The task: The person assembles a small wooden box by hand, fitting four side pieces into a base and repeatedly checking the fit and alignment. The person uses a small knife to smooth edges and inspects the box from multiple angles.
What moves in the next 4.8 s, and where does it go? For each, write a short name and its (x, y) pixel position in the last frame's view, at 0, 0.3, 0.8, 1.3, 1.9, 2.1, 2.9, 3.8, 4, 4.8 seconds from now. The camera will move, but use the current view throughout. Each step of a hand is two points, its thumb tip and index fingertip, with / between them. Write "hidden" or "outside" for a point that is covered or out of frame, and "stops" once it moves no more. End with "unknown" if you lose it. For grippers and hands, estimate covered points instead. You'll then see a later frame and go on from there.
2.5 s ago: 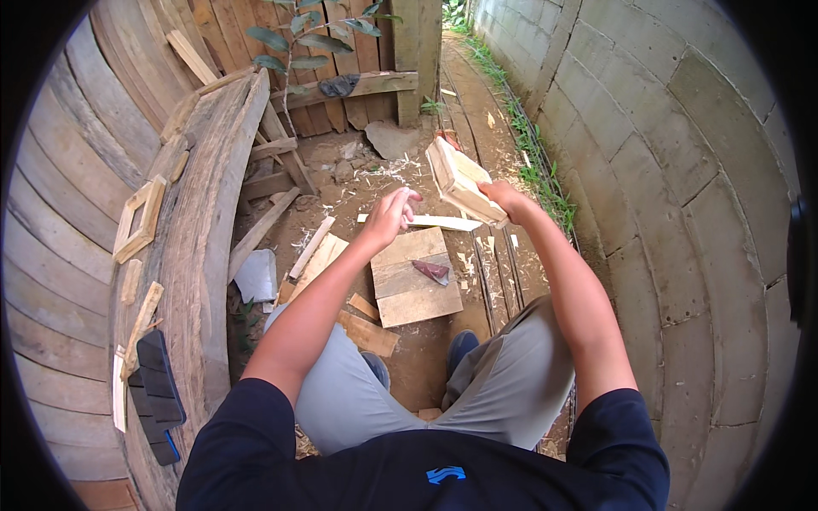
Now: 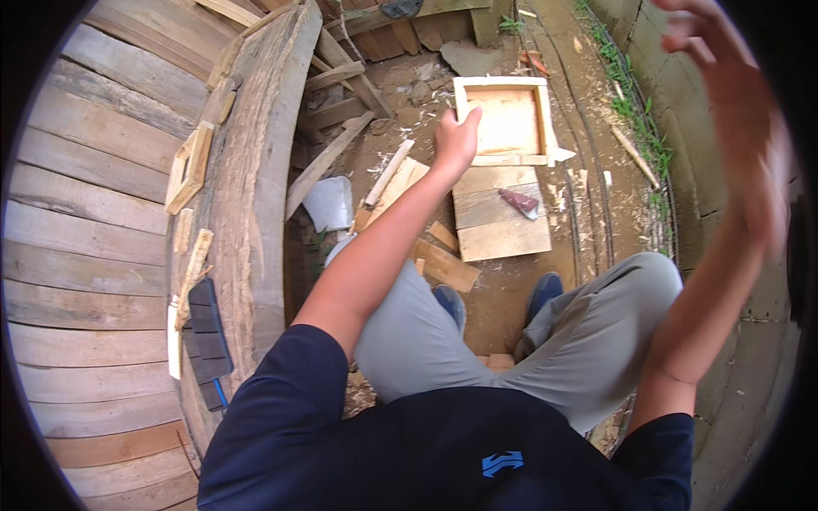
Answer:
shallow square wooden box: (504, 121) (502, 106) (527, 114) (528, 112) (524, 114) (524, 116) (525, 113) (526, 114) (526, 114) (518, 110)
left hand: (480, 109)/(470, 117) (479, 107)/(475, 114) (497, 116)/(489, 117) (495, 113)/(488, 115) (492, 114)/(489, 114) (491, 116)/(487, 115) (504, 127)/(497, 115) (501, 110)/(497, 106) (498, 106)/(497, 105) (501, 108)/(478, 95)

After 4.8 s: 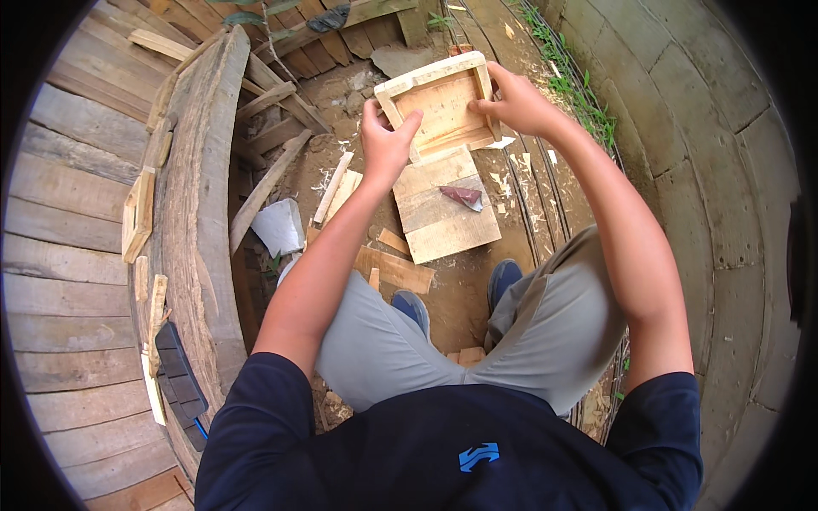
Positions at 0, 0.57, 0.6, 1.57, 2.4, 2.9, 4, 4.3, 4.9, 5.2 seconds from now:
shallow square wooden box: (437, 109) (401, 105) (398, 102) (419, 96) (429, 123) (420, 123) hidden hidden hidden hidden
left hand: (419, 110)/(395, 101) (372, 107)/(362, 89) (369, 108)/(360, 88) (412, 106)/(384, 90) (373, 92)/(377, 109) (363, 96)/(373, 113) unknown
right hand: (471, 105)/(472, 73) (465, 110)/(448, 79) (464, 108)/(444, 80) (452, 96)/(432, 56) (438, 86)/(440, 74) (431, 97)/(435, 89) (253, 142)/(240, 127) (134, 372)/(130, 367) (161, 372)/(154, 367) (159, 364)/(154, 366)

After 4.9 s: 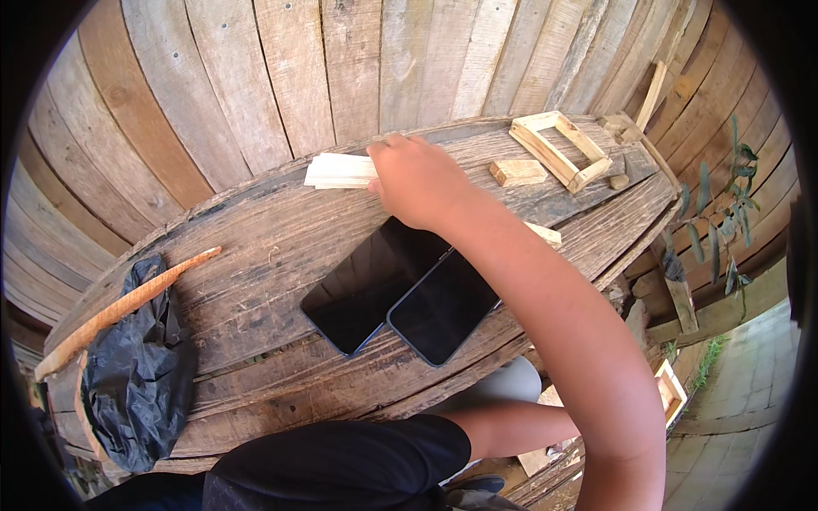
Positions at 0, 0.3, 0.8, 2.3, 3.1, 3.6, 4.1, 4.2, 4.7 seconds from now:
shallow square wooden box: hidden hidden hidden (655, 377) (641, 397) (647, 397) (641, 402) (644, 406) (646, 407)
thin pale wooden slat: (360, 169) (354, 170) (335, 184) (665, 383) (637, 382) (638, 393) stops
small stack of pale wooden slats: (358, 179) (352, 180) (333, 191) (265, 282) stops
right hand: (380, 183)/(380, 164) (391, 180)/(380, 166) (375, 179)/(354, 165) (666, 387)/(671, 379) (637, 388)/(641, 381) (639, 401)/(642, 392) (633, 399)/(637, 390) (635, 400)/(638, 391) (642, 402)/(643, 394)

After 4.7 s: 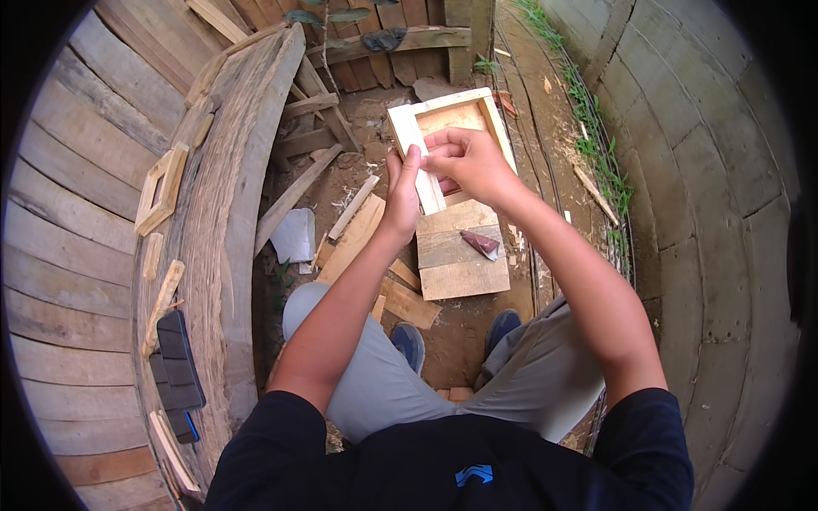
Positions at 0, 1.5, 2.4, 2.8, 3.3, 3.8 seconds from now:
thin pale wooden slat: (417, 160) (410, 160) (390, 151) (397, 150) (408, 155) (409, 154)
left hand: (404, 143)/(426, 142) (401, 146)/(414, 143) (383, 136)/(421, 132) (392, 136)/(416, 136) (404, 141)/(414, 139) (410, 137)/(418, 136)
right hand: (423, 160)/(422, 152) (441, 132)/(447, 109) (456, 100)/(462, 110) (477, 107)/(476, 113) stops

